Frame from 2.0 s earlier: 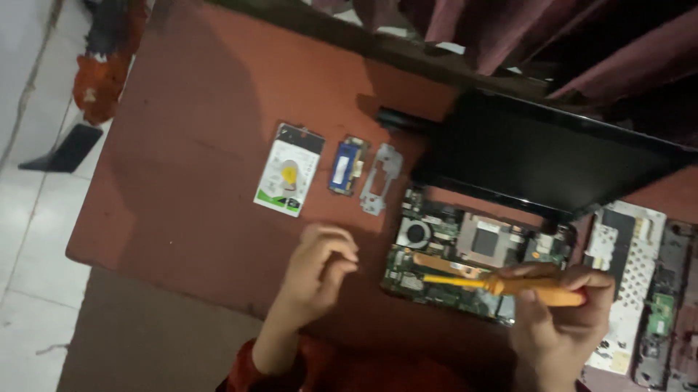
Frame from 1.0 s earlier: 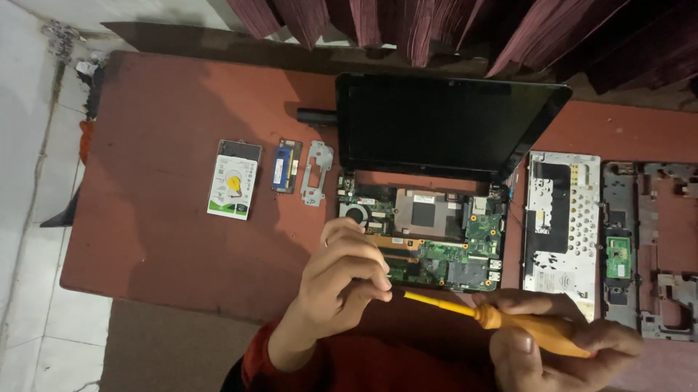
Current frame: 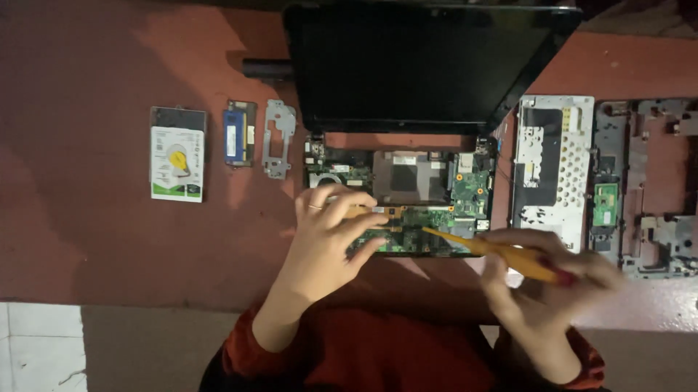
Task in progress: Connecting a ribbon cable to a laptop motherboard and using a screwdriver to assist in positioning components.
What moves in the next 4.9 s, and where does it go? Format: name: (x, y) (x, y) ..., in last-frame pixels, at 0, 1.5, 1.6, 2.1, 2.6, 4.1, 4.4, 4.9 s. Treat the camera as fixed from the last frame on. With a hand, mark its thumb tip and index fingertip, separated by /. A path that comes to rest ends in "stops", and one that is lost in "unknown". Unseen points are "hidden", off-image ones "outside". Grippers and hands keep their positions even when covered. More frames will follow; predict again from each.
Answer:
yellow screwdriver with red cap: (502, 254) (421, 249) (423, 250) (424, 251) hidden (435, 252) (456, 236) (421, 219)
left hand: (387, 239)/(384, 219) (421, 273)/(422, 232) (425, 259)/(420, 237) (420, 272)/(443, 215) (408, 244)/(431, 239) (247, 233)/(237, 218) (257, 227)/(247, 219) (249, 217)/(248, 218)
right hand: (491, 246)/(565, 254) (400, 272)/(457, 259) (391, 267)/(460, 262) (437, 274)/(442, 246) (449, 292)/(409, 261) (420, 254)/(449, 242) (479, 215)/(491, 219) (437, 199)/(448, 203)

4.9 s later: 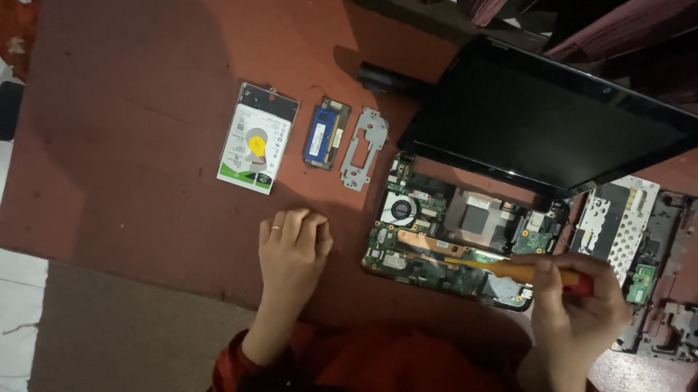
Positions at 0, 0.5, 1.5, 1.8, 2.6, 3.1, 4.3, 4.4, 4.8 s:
yellow screwdriver with red cap: (517, 272) (533, 289) (593, 360) (591, 365) (593, 383) (585, 381) outside outside (578, 375)
tiny screw: hidden hidden hidden (497, 332) (499, 344) (486, 333) (483, 321) (483, 322) (475, 313)
left hand: (322, 222)/(321, 224) (314, 221)/(318, 226) (480, 326)/(473, 319) (484, 326)/(472, 318) (486, 332)/(471, 336) (480, 328)/(443, 314) (477, 317)/(447, 318) (476, 315)/(444, 320) (464, 302)/(435, 322)
right hand: (543, 259)/(549, 264) (561, 279)/(567, 283) (668, 373)/(660, 362) (663, 378)/(676, 383) outside outside outside outside outside

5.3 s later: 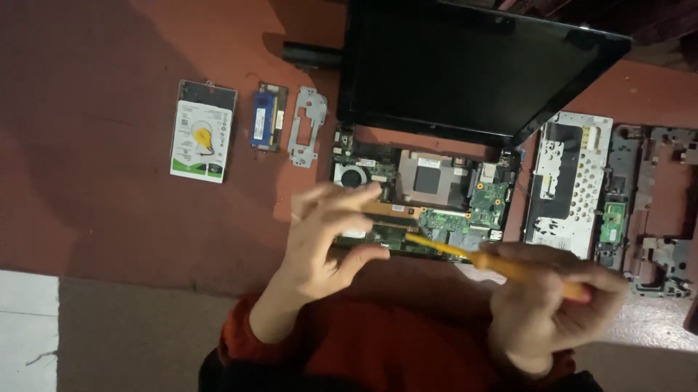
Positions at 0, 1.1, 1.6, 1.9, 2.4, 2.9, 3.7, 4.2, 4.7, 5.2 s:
yellow screwdriver with red cap: (493, 264) (424, 235) (392, 242) (397, 244) (410, 248) (406, 243) (400, 236) (424, 209) (453, 204) (503, 263)
left hand: (392, 254)/(368, 228) (359, 225)/(365, 221) (356, 227)/(364, 222) (398, 254)/(404, 223) (394, 235)/(428, 216) (389, 234)/(403, 236) (291, 220)/(280, 197) (278, 205)/(277, 201) (302, 215)/(299, 211) (358, 252)/(337, 255)
right hand: (543, 263)/(566, 273) (431, 240)/(451, 240) (410, 276)/(394, 252) (374, 248)/(422, 248) (411, 273)/(404, 238) (430, 278)/(375, 251) (399, 251)/(404, 233) (432, 221)/(447, 206) (455, 215)/(489, 198) (524, 265)/(579, 254)

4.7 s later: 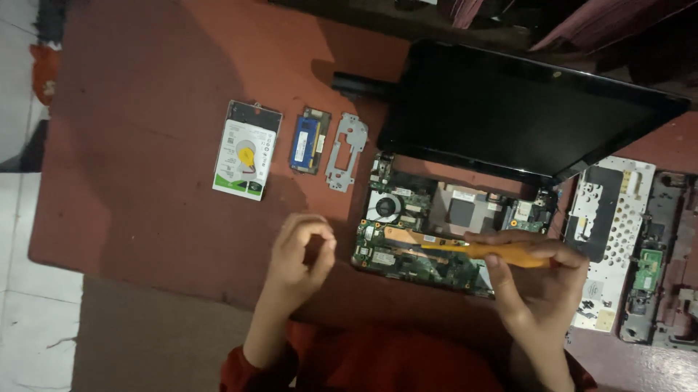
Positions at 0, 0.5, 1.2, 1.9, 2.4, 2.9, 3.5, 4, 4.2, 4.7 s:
yellow screwdriver with red cap: (487, 252) (537, 319) (569, 374) (565, 372) (560, 370) (540, 329) (453, 249) (421, 244) (425, 254) (433, 258)
tiny screw: hidden (403, 299) (448, 336) (441, 316) (439, 318) (433, 297) hidden hidden hidden hidden
left hand: (332, 242)/(330, 238) (393, 295)/(374, 298) (439, 335)/(404, 333) (435, 313)/(406, 328) (433, 317)/(413, 333) (429, 294)/(404, 305) (384, 236)/(375, 232) (378, 236)/(375, 232) (383, 239)/(376, 230) (434, 260)/(440, 243)
right hand: (488, 262)/(526, 251) (558, 324)/(617, 321) (589, 389)/outside (582, 386)/outside (574, 386)/outside (554, 338)/(636, 357) (453, 261)/(478, 249) (435, 282)/(427, 248) (440, 282)/(427, 242) (423, 289)/(438, 224)

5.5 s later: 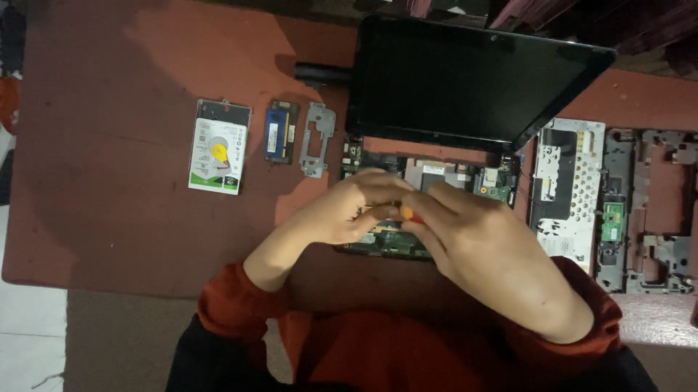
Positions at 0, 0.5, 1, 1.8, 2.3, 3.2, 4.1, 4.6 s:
yellow screwdriver with red cap: (405, 212) (410, 216) (402, 212) (457, 213) (471, 257) (513, 286) (463, 233) (408, 222)
left hand: (403, 215)/(423, 205) (393, 211)/(406, 211) (335, 208)/(336, 185) (288, 206)/(289, 205) (367, 242)/(368, 244) (417, 269)/(408, 266) (359, 220)/(356, 201) (348, 216)/(345, 203)
right hand: (412, 228)/(400, 200) (381, 235)/(449, 228) (396, 221)/(412, 199) (467, 210)/(491, 199) (499, 256)/(524, 244) (557, 293)/(593, 283) (478, 236)/(526, 224) (405, 226)/(432, 216)

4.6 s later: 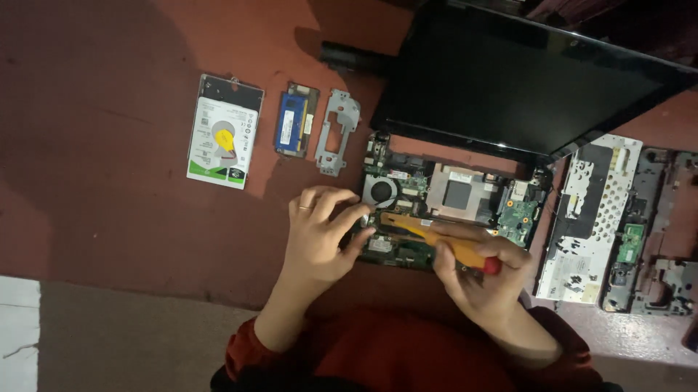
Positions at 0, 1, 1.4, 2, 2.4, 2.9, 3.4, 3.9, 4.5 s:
yellow screwdriver with red cap: (442, 242) (413, 241) (420, 249) (420, 250) (509, 253) (622, 256) (542, 255) stops
left hand: (373, 228)/(369, 210) (417, 242)/(405, 235) (426, 274)/(448, 210) (421, 272)/(442, 210) (416, 238)/(431, 230) (384, 228)/(375, 205) (376, 222)/(367, 222) (389, 231)/(386, 233) (375, 228)/(369, 237)
right hand: (439, 247)/(475, 244) (373, 274)/(456, 257) (423, 269)/(430, 247) (409, 264)/(450, 251) (446, 261)/(415, 254) (599, 263)/(652, 230) (547, 230)/(556, 218) (444, 248)/(430, 240) (394, 235)/(380, 239)

